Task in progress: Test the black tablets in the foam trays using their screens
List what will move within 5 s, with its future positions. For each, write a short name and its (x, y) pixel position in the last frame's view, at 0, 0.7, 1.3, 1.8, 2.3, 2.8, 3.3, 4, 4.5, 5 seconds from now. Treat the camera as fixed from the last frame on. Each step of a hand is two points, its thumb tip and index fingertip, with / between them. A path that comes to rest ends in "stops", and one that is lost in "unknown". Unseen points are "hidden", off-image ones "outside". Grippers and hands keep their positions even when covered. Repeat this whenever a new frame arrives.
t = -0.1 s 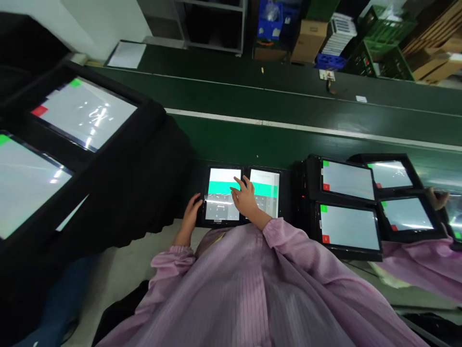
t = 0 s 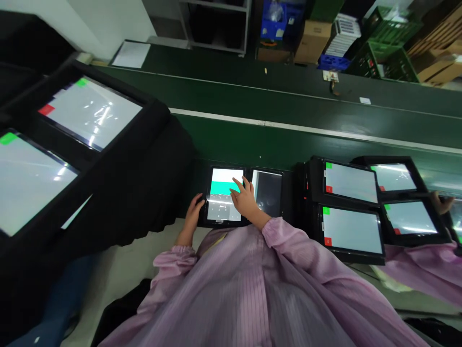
left hand: (200, 199)/(202, 194) (207, 194)/(201, 192) (209, 194)/(200, 192) (206, 193)/(201, 191) (205, 183)/(203, 182) (206, 179)/(204, 178) (202, 188)/(203, 185) (203, 188)/(203, 185) (211, 189)/(204, 183) (206, 184)/(204, 182)
right hand: (230, 192)/(226, 191) (224, 197)/(219, 196) (234, 190)/(229, 189) (245, 186)/(239, 185) (267, 188)/(261, 184) (275, 198)/(267, 194) (252, 198)/(247, 197) (271, 199)/(263, 197) (265, 196)/(259, 193) (265, 189)/(261, 188)

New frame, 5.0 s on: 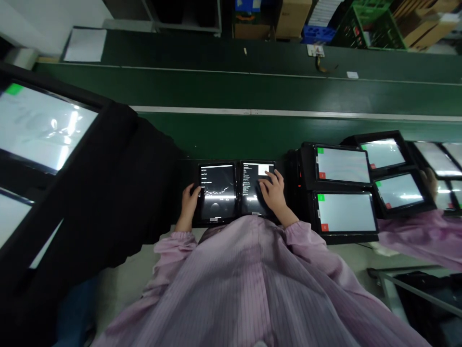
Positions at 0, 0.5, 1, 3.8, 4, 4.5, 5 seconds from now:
black foam tray holding two tablets: (238, 191) (238, 191) (238, 191) (340, 189) (358, 195) (360, 191) (360, 191)
left hand: (197, 186)/(194, 183) (198, 172)/(195, 171) (199, 175)/(195, 173) (238, 156)/(244, 166) (237, 179)/(236, 184) (233, 179)/(231, 169) (233, 176)/(232, 171)
right hand: (259, 183)/(255, 182) (256, 177)/(253, 171) (264, 183)/(259, 178) (379, 251)/(355, 242) (357, 243)/(343, 245) (271, 196)/(273, 196) (266, 181)/(270, 177)

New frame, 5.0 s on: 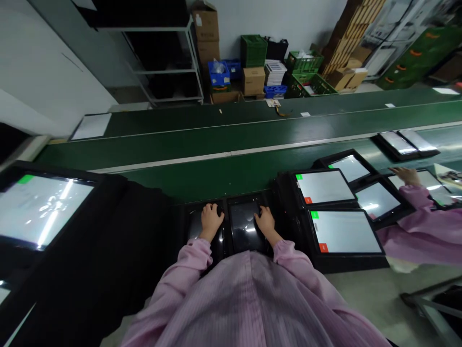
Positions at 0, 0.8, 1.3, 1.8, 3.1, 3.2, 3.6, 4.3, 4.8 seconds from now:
left hand: (219, 212)/(218, 208) (176, 251)/(174, 247) (192, 260)/(172, 247) (199, 257)/(172, 245) (198, 261)/(174, 245) (199, 262)/(174, 246) (199, 257)/(171, 246) (198, 258)/(172, 246) (191, 258)/(175, 246)
right hand: (251, 211)/(255, 207) (272, 235)/(272, 228) (259, 244)/(255, 234) (254, 237)/(249, 227) (255, 253)/(250, 249) (253, 252)/(249, 249) (252, 239)/(247, 232) (250, 252)/(246, 252) (251, 246)/(247, 243)

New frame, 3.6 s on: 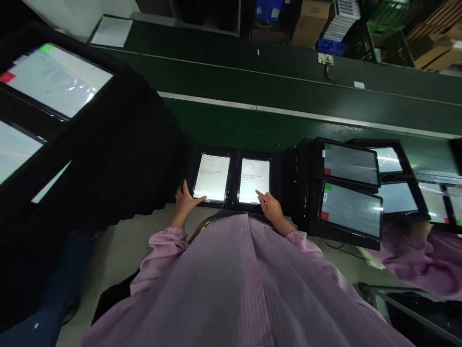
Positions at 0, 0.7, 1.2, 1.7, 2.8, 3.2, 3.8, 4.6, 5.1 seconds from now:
left hand: (205, 196)/(182, 179) (204, 196)/(183, 180) (197, 194)/(185, 181) (194, 193)/(187, 181) (194, 194)/(186, 182) (195, 194)/(186, 182) (195, 194)/(185, 182) (190, 182)/(186, 179) (186, 178)/(188, 178)
right hand: (257, 196)/(253, 190) (251, 205)/(247, 205) (254, 201)/(250, 198) (247, 205)/(244, 206) (244, 204)/(241, 203) (242, 204)/(239, 201) (243, 201)/(242, 203) (261, 183)/(258, 180) (262, 179)/(261, 186)

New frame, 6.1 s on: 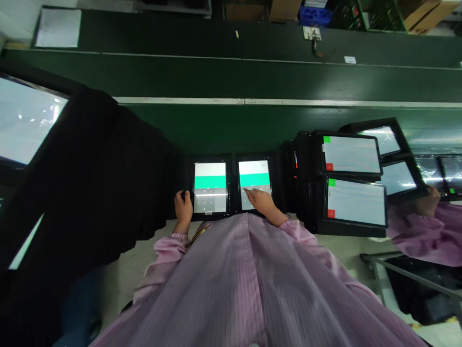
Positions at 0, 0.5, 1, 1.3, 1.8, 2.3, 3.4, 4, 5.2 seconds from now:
left hand: (183, 191)/(184, 191) (183, 191)/(185, 191) (186, 186)/(186, 183) (188, 185)/(187, 180) (192, 188)/(187, 180) (198, 191)/(187, 178) (196, 189)/(186, 178) stops
right hand: (246, 192)/(245, 191) (259, 183)/(261, 186) (243, 184)/(241, 184) (216, 185)/(218, 184) (217, 185)/(219, 185) (210, 191)/(210, 190) (226, 182)/(227, 187) (222, 184)/(223, 186) (223, 193)/(222, 191)

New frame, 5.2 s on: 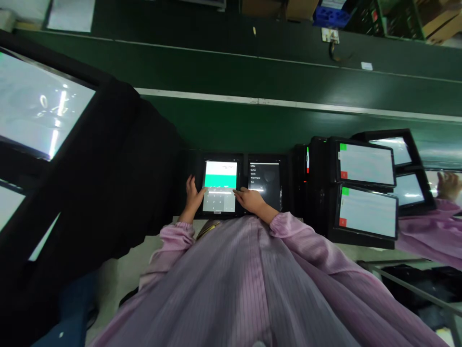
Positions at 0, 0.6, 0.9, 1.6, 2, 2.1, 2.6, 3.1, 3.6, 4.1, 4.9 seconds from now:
left hand: (204, 187)/(195, 175) (203, 187)/(195, 176) (204, 187)/(195, 176) (204, 188)/(196, 176) (202, 185)/(195, 176) (202, 184)/(195, 176) (199, 175)/(194, 171) stops
right hand: (233, 195)/(232, 191) (234, 192)/(232, 190) (234, 193)/(233, 192) (230, 185)/(229, 182) (250, 177)/(246, 177) (259, 175)/(254, 173) (265, 178)/(259, 175) (242, 192)/(239, 192) (234, 193)/(233, 193) stops

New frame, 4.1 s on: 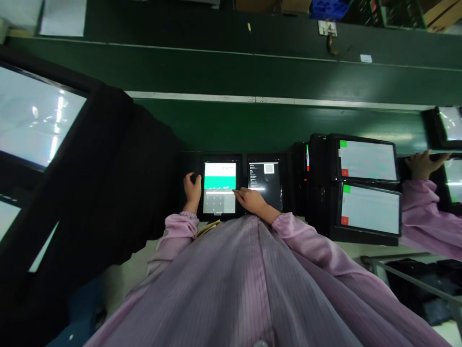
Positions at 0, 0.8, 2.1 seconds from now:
left hand: (196, 175)/(193, 173) (196, 175)/(193, 174) (198, 185)/(194, 182)
right hand: (234, 193)/(231, 191) (233, 194)/(232, 192) (229, 183)/(230, 186)

